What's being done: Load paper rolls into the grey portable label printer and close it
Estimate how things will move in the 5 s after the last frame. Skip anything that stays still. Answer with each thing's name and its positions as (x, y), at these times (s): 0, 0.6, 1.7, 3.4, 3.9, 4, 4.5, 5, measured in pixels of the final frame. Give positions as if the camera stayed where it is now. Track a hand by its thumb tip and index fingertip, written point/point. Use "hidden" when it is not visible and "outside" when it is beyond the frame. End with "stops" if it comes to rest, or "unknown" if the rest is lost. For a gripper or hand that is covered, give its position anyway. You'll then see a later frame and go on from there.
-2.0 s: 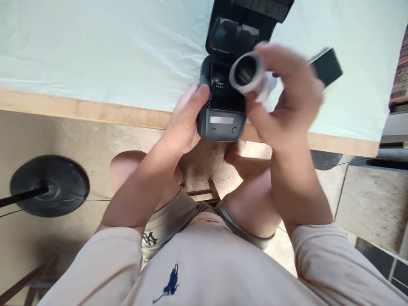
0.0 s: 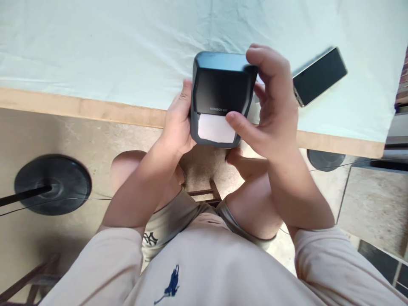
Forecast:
grey portable label printer: (222, 98) (234, 98) (226, 88) stops
white paper roll with wide core: hidden (236, 101) (288, 73) (291, 78) stops
left hand: (189, 73)/(222, 76) (219, 87)/(233, 87) (203, 69)/(226, 75) unknown
right hand: (231, 117)/(242, 58) (246, 101)/(242, 90) (282, 94)/(296, 57) unknown

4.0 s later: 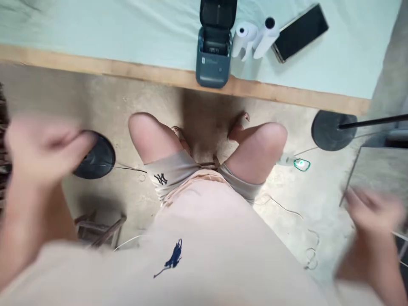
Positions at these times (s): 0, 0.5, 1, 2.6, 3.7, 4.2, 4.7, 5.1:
grey portable label printer: (214, 49) (214, 49) (214, 49) hidden (219, 42) (219, 40) (212, 44) (214, 46)
white paper roll with narrow core: (243, 37) (243, 37) (243, 37) (240, 29) (221, 37) (219, 42) hidden hidden

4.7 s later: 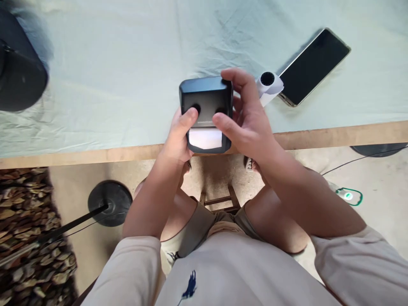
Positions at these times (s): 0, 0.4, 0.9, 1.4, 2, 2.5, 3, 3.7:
grey portable label printer: (207, 115) (209, 116) (210, 115) (217, 110) (193, 101) (168, 92) (185, 95) (203, 105)
white paper roll with narrow core: hidden hidden hidden (219, 114) (220, 115) (234, 90) (249, 108) (249, 108)
white paper roll with wide core: (268, 86) (268, 86) (268, 86) (268, 86) (268, 86) (268, 86) (268, 86) (240, 80)
left hand: (196, 105)/(207, 100) (201, 104)/(214, 100) (180, 94)/(210, 100) (194, 97)/(217, 99) unknown
right hand: (213, 113)/(220, 77) (215, 114)/(220, 77) (220, 126)/(214, 79) (230, 102)/(227, 97) (230, 122)/(215, 99) (216, 100)/(224, 89) (251, 91)/(273, 64) (242, 96)/(239, 54)

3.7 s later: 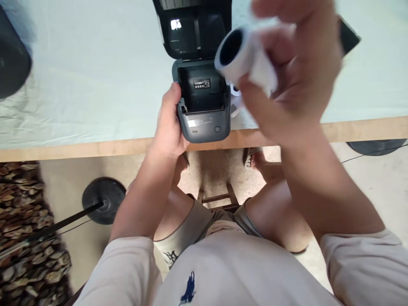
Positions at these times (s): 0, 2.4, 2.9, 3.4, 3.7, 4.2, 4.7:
grey portable label printer: (201, 92) (212, 99) (220, 103) (216, 99) (205, 91) stops
white paper roll with narrow core: (236, 95) (236, 95) (236, 95) (236, 95) (236, 95) (236, 95) (252, 94)
white paper roll with wide core: (244, 59) (214, 96) (221, 103) (226, 99) (313, 36) (277, 67) (277, 67)
left hand: (173, 74)/(210, 79) (184, 71)/(220, 78) (204, 91)/(216, 97) (198, 86)/(214, 88) (180, 75)/(212, 82) (180, 77)/(210, 84) (180, 79)/(210, 82)
right hand: (246, 77)/(243, 27) (238, 63)/(247, 31) (234, 102)/(223, 87) (244, 101)/(230, 77) (296, 46)/(290, 34) (284, 76)/(273, 41) (253, 103)/(247, 84)

